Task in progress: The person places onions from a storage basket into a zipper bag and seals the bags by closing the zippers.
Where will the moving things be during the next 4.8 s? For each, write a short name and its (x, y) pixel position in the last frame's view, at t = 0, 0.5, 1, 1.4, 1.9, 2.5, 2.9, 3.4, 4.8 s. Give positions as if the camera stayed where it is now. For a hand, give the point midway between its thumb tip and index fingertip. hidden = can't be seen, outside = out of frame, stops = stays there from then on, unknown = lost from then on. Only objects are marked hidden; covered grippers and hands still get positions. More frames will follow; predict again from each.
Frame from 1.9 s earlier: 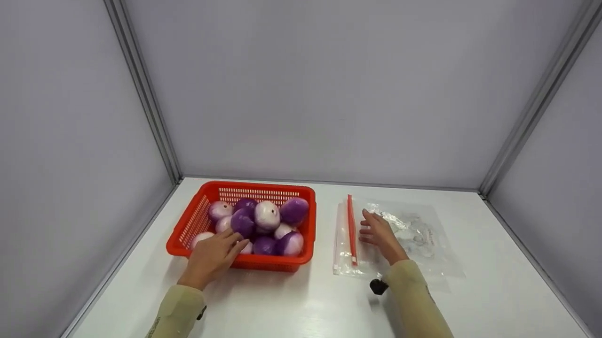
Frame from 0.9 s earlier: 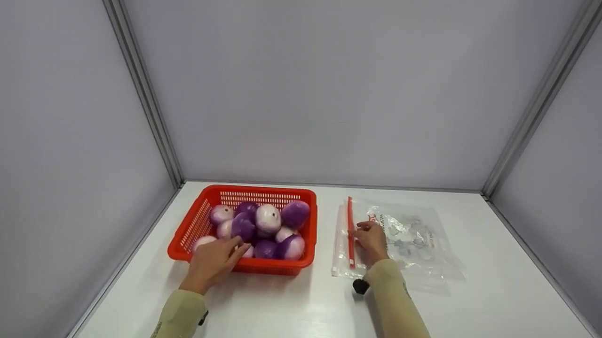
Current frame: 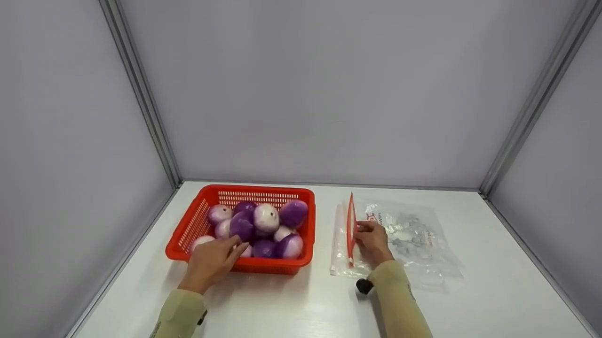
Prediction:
clear zipper bag with red seal: (393, 236) (393, 236) (393, 236) (395, 236) (396, 234) (396, 230) (397, 229) (396, 231) (377, 230)
left hand: (245, 245) (245, 246) (245, 246) (245, 244) (246, 244) (245, 245) (249, 242) (305, 226) (347, 215)
right hand: (354, 227) (355, 227) (354, 226) (357, 226) (361, 220) (363, 213) (365, 213) (364, 214) (352, 215)

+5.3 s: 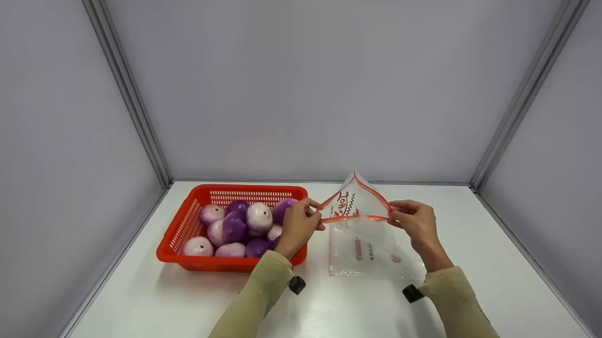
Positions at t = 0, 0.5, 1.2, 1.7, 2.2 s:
left hand: (321, 209) (335, 213) (330, 209) (287, 193) (262, 199)
right hand: (388, 206) (373, 206) (366, 209) stops

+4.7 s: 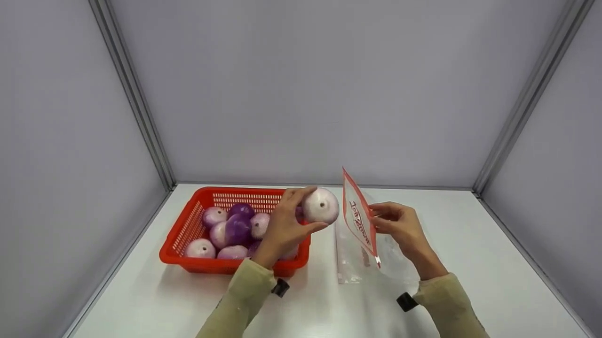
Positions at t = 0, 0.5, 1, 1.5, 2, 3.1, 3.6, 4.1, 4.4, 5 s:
white and purple onion: (321, 207) (344, 208) (344, 210) (344, 214) (347, 218) (352, 222) (351, 222) (354, 224) stops
left hand: (324, 204) (348, 206) (345, 207) (346, 211) (350, 215) (331, 218) (299, 221) (293, 235) (294, 240) (296, 241)

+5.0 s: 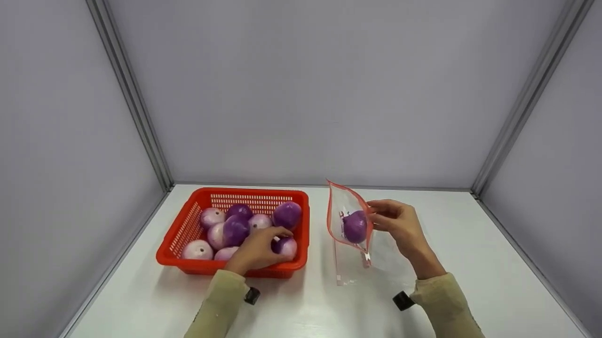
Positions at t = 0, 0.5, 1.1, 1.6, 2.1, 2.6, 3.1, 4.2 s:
white and purple onion: (356, 227) (356, 228) (356, 228) (356, 228) (357, 228) (358, 230) (363, 234) (381, 241)
white and purple onion: (284, 248) (287, 233) (302, 220) (317, 218) (333, 219) (338, 223) (345, 230) (366, 232)
left hand: (295, 243) (295, 228) (307, 216) (320, 214) (336, 216) (341, 218) (336, 221) (262, 214)

